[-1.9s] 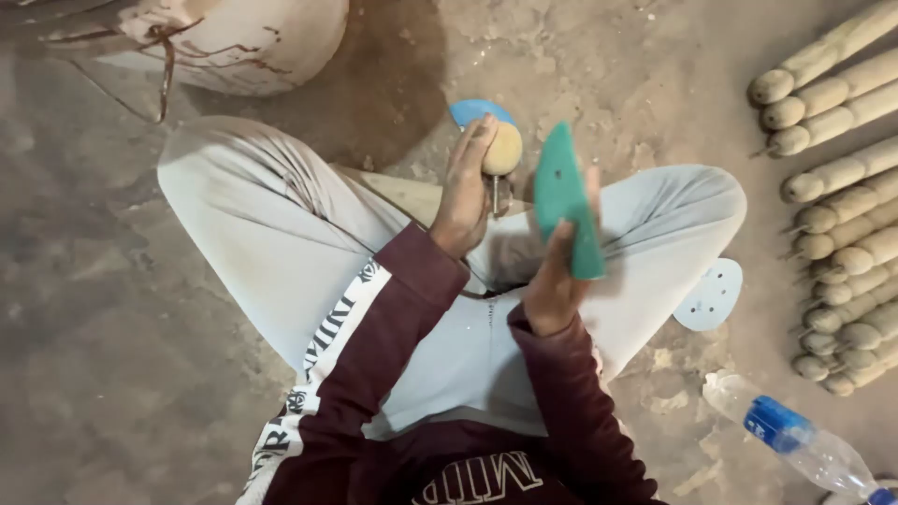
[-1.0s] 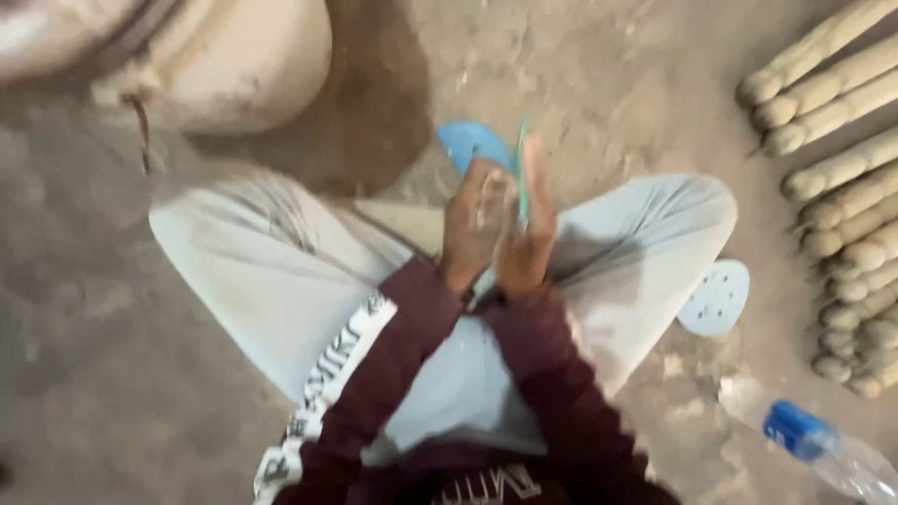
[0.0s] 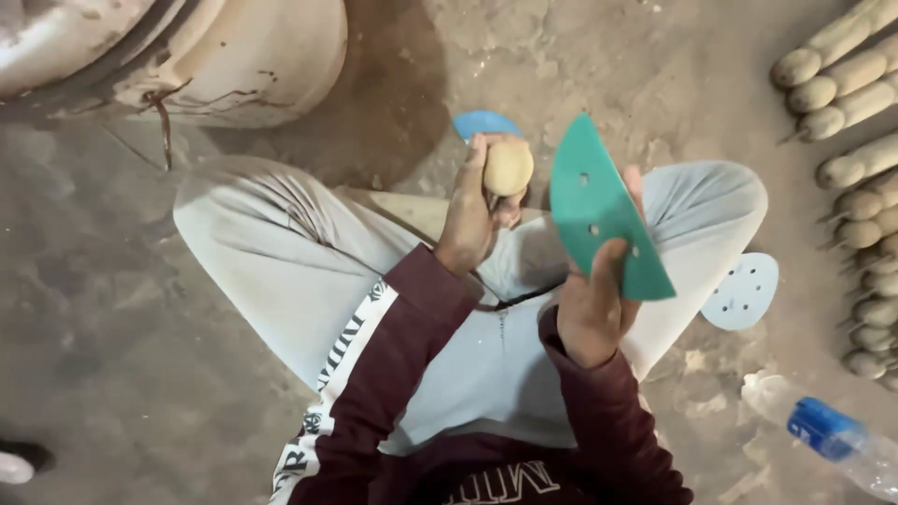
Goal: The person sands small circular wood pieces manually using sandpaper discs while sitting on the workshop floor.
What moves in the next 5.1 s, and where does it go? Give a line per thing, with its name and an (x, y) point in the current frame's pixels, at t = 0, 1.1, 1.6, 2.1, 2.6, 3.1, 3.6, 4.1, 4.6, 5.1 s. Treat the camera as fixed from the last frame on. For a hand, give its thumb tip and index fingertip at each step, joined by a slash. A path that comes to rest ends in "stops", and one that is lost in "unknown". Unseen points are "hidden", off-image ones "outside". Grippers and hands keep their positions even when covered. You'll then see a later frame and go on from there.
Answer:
round-ended wooden piece with a metal pin: (508, 166) (517, 185) (512, 171) (486, 163) (514, 167) (516, 182) (489, 169) (486, 177) (481, 201) (489, 189)
folded green sandpaper disc: (600, 210) (533, 175) (524, 186) (492, 227) (597, 206) (535, 219) (523, 140) stops
left hand: (473, 138)/(516, 147) (509, 165)/(521, 171) (500, 162)/(509, 162) (450, 168)/(475, 151) (541, 164)/(534, 161) (490, 147)/(518, 156) (472, 148)/(473, 145) (524, 183)/(489, 155) (531, 211)/(510, 206) (528, 195)/(511, 174)
right hand: (621, 237)/(629, 175) (516, 203)/(546, 148) (511, 196)/(546, 141) (480, 254)/(508, 201) (621, 231)/(629, 182) (522, 214)/(515, 204) (484, 212)/(484, 202) (492, 217)/(487, 202) (520, 224)/(508, 233) (508, 223)/(498, 233)

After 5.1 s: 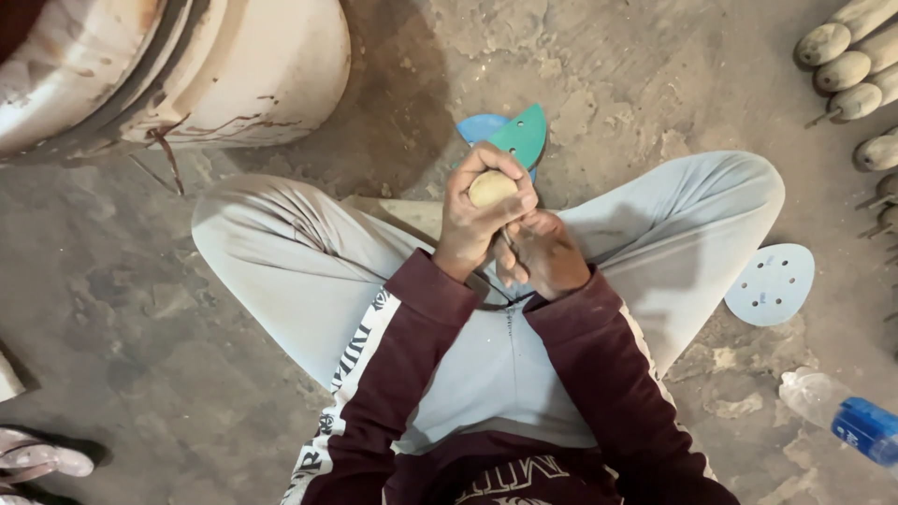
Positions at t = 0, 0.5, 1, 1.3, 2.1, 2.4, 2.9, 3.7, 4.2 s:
round-ended wooden piece with a metal pin: (492, 192) (516, 174) (507, 182) (504, 189) (496, 160) (477, 144) (466, 152) (469, 157) (472, 158)
folded green sandpaper disc: (521, 137) (521, 137) (521, 137) (521, 137) (521, 137) (517, 139) (503, 173) (499, 166) (524, 154)
left hand: (529, 196)/(511, 176) (530, 178)/(521, 138) (545, 191)/(514, 160) (482, 155)/(517, 165) (494, 154)/(504, 126) (453, 139)/(481, 109) (441, 134)/(469, 144) (466, 145)/(481, 139) (454, 140)/(466, 143)
right hand: (517, 224)/(507, 235) (528, 207)/(504, 203) (527, 213)/(516, 223) (517, 214)/(502, 220) (511, 155)/(562, 114) (503, 164)/(556, 110) (539, 157)/(540, 132) (534, 180)/(512, 127) (522, 174)/(528, 168)

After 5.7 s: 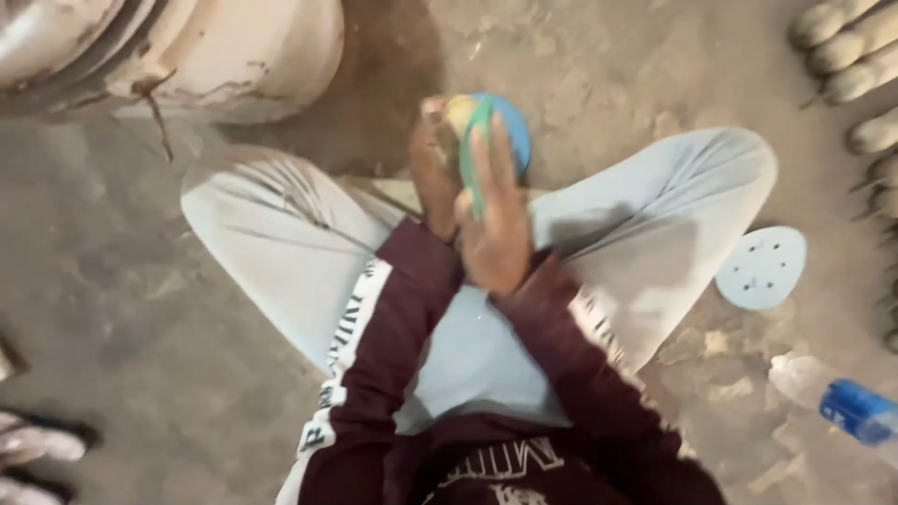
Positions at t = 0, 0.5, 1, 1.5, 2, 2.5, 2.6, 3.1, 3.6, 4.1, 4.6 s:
round-ended wooden piece with a metal pin: (462, 114) (464, 127) (499, 173) (483, 154) (478, 127) (484, 130) (520, 183) (515, 177) (517, 155) (530, 169) (515, 164)
folded green sandpaper disc: (474, 151) (474, 166) (525, 148) (496, 176) (479, 171) (497, 174) (542, 138) (548, 164) (531, 124) (535, 139) (544, 168)
left hand: (475, 164)/(486, 163) (472, 164)/(493, 164) (468, 152)/(500, 158) (474, 143)/(491, 154) (506, 183)/(505, 171) (521, 182)/(523, 176) (519, 176)/(528, 177) (493, 155)/(519, 160) (520, 180)/(506, 163) (513, 167)/(519, 171) (489, 149)/(515, 159)
right hand: (472, 193)/(493, 133) (468, 197)/(491, 136) (515, 182)/(534, 125) (498, 201)/(519, 138) (476, 203)/(510, 138) (514, 190)/(532, 136) (534, 176)/(551, 121) (562, 181)/(556, 127) (522, 174)/(548, 117) (524, 183)/(544, 124) (550, 191)/(564, 130)

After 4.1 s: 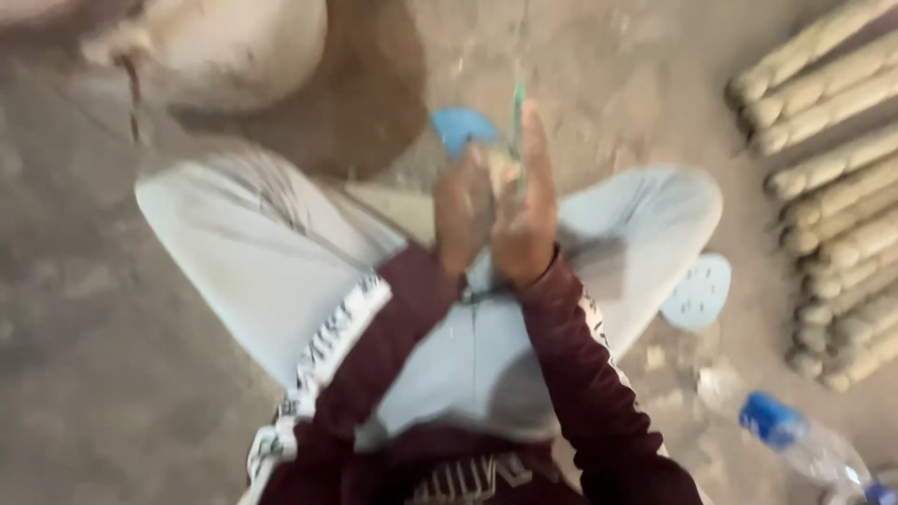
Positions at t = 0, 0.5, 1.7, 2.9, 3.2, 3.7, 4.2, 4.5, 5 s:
round-ended wooden piece with a metal pin: (500, 171) (486, 165) (490, 184) (449, 138) (431, 136) (476, 162) (470, 167) (446, 142) (478, 148)
folded green sandpaper disc: (518, 137) (524, 167) (512, 149) (455, 176) (442, 179) (487, 153) (473, 123) (455, 145) (484, 147)
left hand: (484, 168)/(488, 172) (462, 147)/(485, 160) (469, 168)/(477, 161) (458, 169)/(474, 173) (389, 122)/(424, 136) (462, 138)/(478, 152) (477, 170)/(470, 154) (456, 162)/(427, 135) (463, 126)/(475, 153)
right hand: (506, 179)/(525, 124) (531, 189)/(542, 133) (496, 161)/(523, 110) (455, 198)/(477, 141) (451, 208)/(463, 153) (481, 183)/(502, 130) (461, 155)/(479, 99) (443, 173)/(464, 125) (482, 170)/(492, 116)

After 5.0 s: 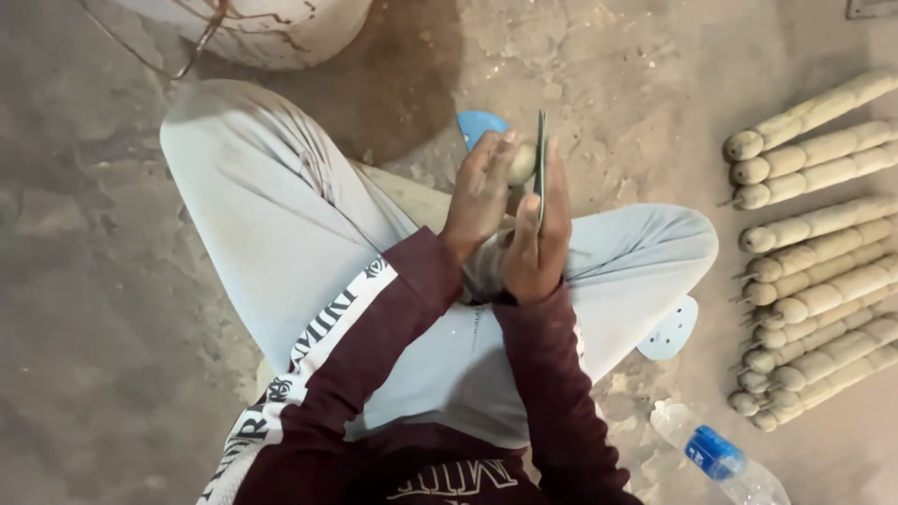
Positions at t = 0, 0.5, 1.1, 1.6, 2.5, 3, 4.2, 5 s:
round-ended wooden piece with a metal pin: (518, 163) (505, 121) (514, 136) (498, 180) (499, 172) (521, 204) (534, 202) (487, 146)
folded green sandpaper disc: (540, 168) (499, 156) (578, 205) (515, 203) (583, 197) (549, 170) (567, 215) (496, 215)
left hand: (511, 138)/(513, 166) (508, 133)/(514, 150) (510, 123)/(518, 129) (487, 150)/(503, 187) (474, 134)/(494, 170) (521, 187)/(531, 200) (542, 200)/(528, 178) (519, 166)/(480, 139)
right hand: (536, 192)/(552, 139) (487, 187)/(523, 137) (581, 238)/(593, 181) (507, 233)/(532, 184) (586, 225)/(573, 226) (543, 197)/(562, 153) (552, 240)/(574, 193) (469, 250)/(498, 202)

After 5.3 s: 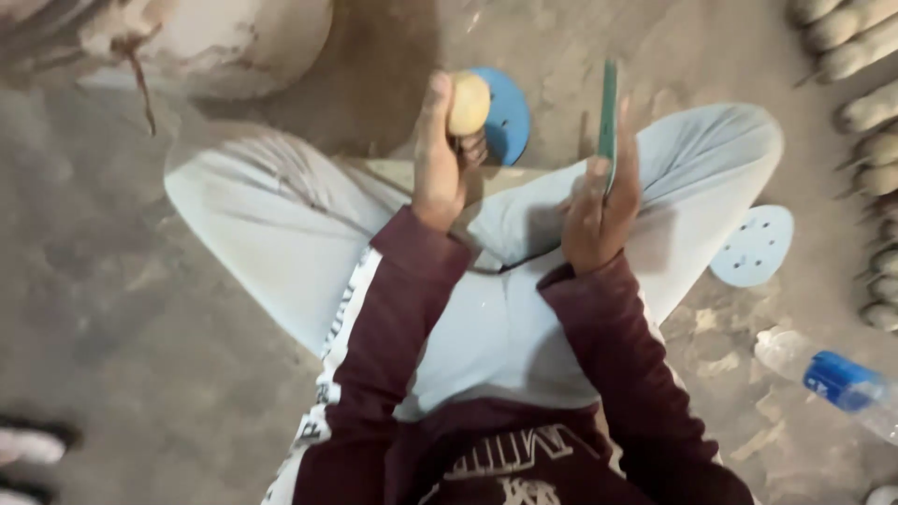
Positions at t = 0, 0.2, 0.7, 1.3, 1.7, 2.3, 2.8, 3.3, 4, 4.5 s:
round-ended wooden piece with a metal pin: (466, 104) (478, 129) (489, 141) (493, 167) (476, 167) (474, 151) (485, 166) (474, 156) (476, 165) (471, 164)
folded green sandpaper disc: (608, 123) (563, 156) (513, 75) (581, 130) (516, 100) (486, 51) stops
left hand: (434, 85)/(474, 110) (461, 103)/(482, 113) (469, 127)/(482, 133) (498, 134)/(505, 143) (484, 131)/(483, 137) (514, 138)/(495, 126) (529, 175)/(517, 156) (504, 141)/(499, 142) (514, 154)/(505, 152) (508, 152)/(498, 151)
right hand: (595, 168)/(606, 121) (558, 191)/(576, 144) (490, 140)/(519, 86) (596, 170)/(553, 164) (512, 160)/(529, 108) (501, 178)/(491, 185) (526, 169)/(497, 183) (508, 171)/(485, 188) (517, 169)/(500, 208) (511, 169)/(494, 203)

